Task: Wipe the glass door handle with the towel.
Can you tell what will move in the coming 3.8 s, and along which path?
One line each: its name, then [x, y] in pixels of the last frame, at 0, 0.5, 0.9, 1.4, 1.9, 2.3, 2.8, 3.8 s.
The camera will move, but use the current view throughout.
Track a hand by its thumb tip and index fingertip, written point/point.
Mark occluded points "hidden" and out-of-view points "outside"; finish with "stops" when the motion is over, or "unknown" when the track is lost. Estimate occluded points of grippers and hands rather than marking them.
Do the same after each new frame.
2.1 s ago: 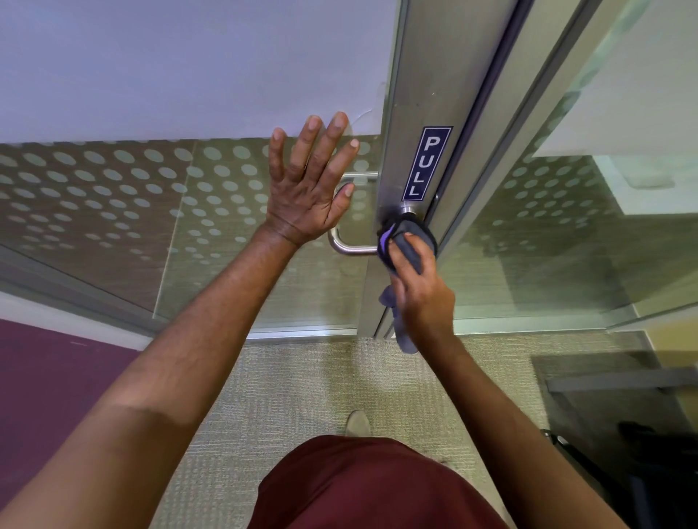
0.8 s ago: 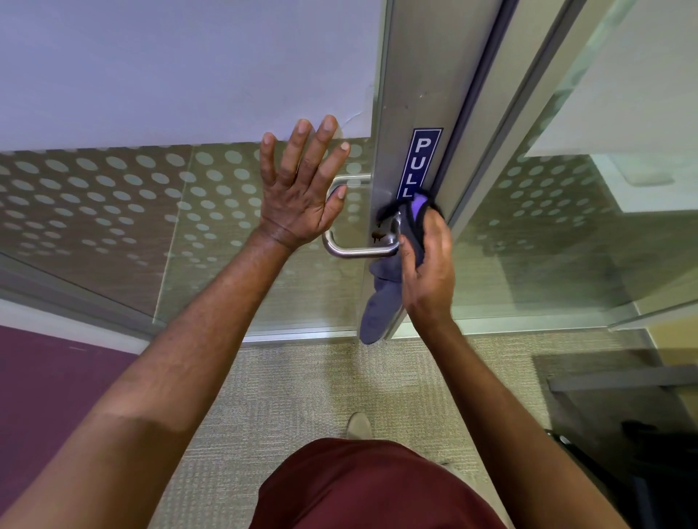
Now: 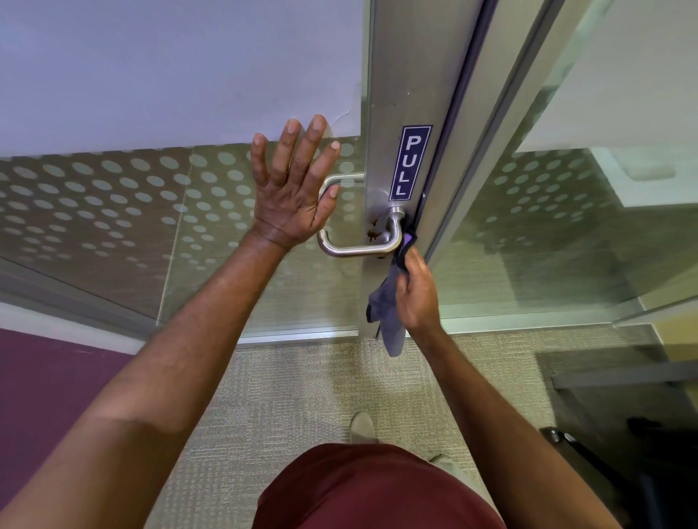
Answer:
dark grey towel with purple lining: [389, 294] [410, 314] [413, 318] [410, 312] [420, 294] [426, 240] [408, 261] [415, 238]
right hand: [406, 278]/[401, 240] [433, 277]/[415, 277] [435, 292]/[417, 284] [439, 286]/[422, 277] [421, 274]/[433, 262] [395, 259]/[408, 232] [384, 283]/[394, 269] [393, 265]/[409, 241]

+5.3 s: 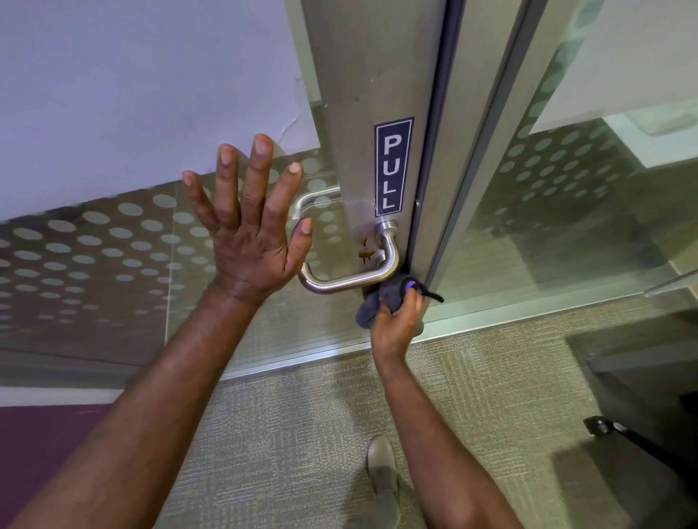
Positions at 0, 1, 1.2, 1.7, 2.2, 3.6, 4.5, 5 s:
dark grey towel with purple lining: [389, 297] [389, 296] [395, 280] [401, 264] [385, 287] [364, 262] [355, 256] [353, 260]
right hand: [379, 301]/[400, 285] [392, 289]/[402, 273] [398, 277]/[402, 258] [402, 274]/[404, 246] [381, 292]/[390, 277] [337, 289]/[364, 263] [326, 271]/[359, 255] [320, 264]/[375, 254]

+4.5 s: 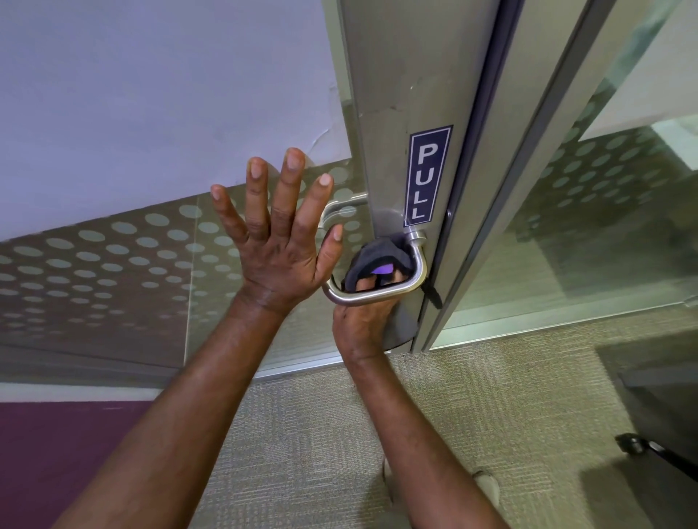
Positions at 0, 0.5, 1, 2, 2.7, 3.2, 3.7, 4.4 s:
dark grey towel with purple lining: [380, 265] [378, 270] [381, 271] [384, 270] [383, 271] [384, 277] [385, 279] [414, 298]
right hand: [349, 280]/[384, 264] [344, 274]/[401, 264] [342, 278]/[398, 270] [347, 282]/[383, 267] [356, 281]/[401, 269] [357, 289]/[403, 268] [359, 293]/[388, 273] [408, 308]/[425, 286]

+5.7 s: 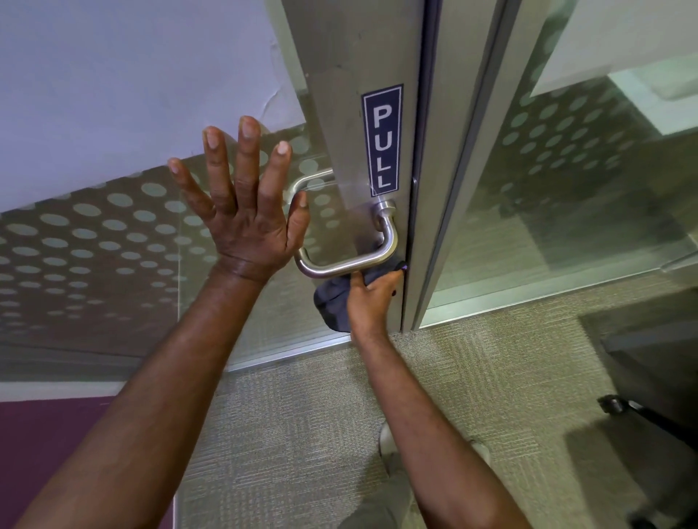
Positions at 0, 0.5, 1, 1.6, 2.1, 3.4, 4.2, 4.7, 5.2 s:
dark grey towel with purple lining: [347, 292] [390, 275] [386, 268] [401, 298] [366, 291] [391, 281] [382, 306] [393, 325] [433, 159]
right hand: [352, 268]/[392, 262] [378, 261]/[398, 257] [374, 287]/[379, 265] [414, 284]/[418, 261] [377, 280]/[383, 276] [401, 269]/[404, 263] [400, 290]/[425, 279] [401, 310]/[421, 283] [398, 182]/[386, 127]

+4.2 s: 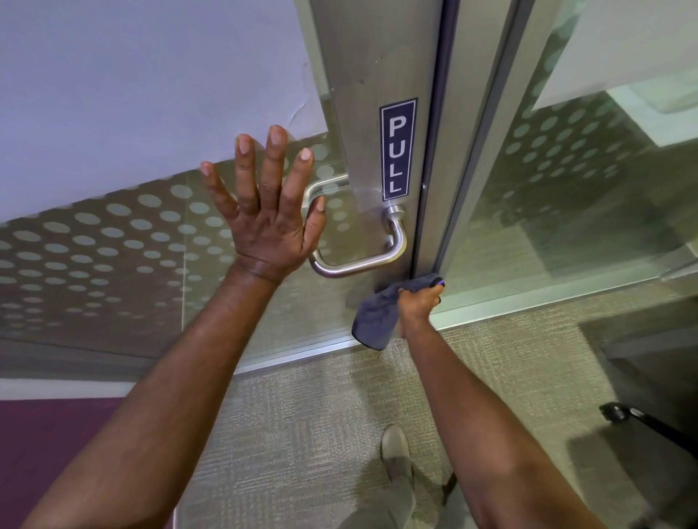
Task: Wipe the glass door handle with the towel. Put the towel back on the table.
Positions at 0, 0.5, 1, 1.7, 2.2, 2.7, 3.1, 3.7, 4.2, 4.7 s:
dark grey towel with purple lining: [387, 308] [399, 325] [443, 166] [406, 229] [407, 270] [468, 333] [507, 316] [677, 372] outside outside
left hand: [314, 193]/[291, 144] [313, 191]/[292, 143] [314, 192]/[292, 143] [313, 191]/[291, 141] [311, 190]/[289, 139] [364, 238]/[349, 189] [482, 367]/[474, 298] [658, 318]/[636, 287] outside outside
right hand: [406, 292]/[430, 282] [407, 311]/[427, 284] [409, 187]/[400, 137] [378, 238]/[368, 229] [429, 277]/[396, 244] [509, 275]/[475, 262] [598, 255]/[559, 249] outside outside outside

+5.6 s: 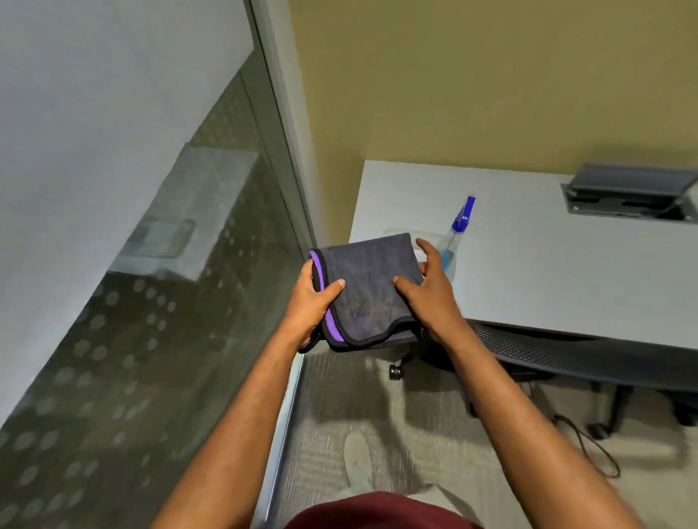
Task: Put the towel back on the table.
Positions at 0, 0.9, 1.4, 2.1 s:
dark grey towel with purple lining: [366, 290] [383, 245] [400, 237] [400, 246]
left hand: [345, 282]/[331, 261] [377, 227]/[378, 227] [392, 246]/[388, 226] [392, 253]/[388, 259]
right hand: [393, 272]/[416, 239] [392, 260]/[401, 237] [406, 255]/[404, 248] [404, 252]/[403, 263]

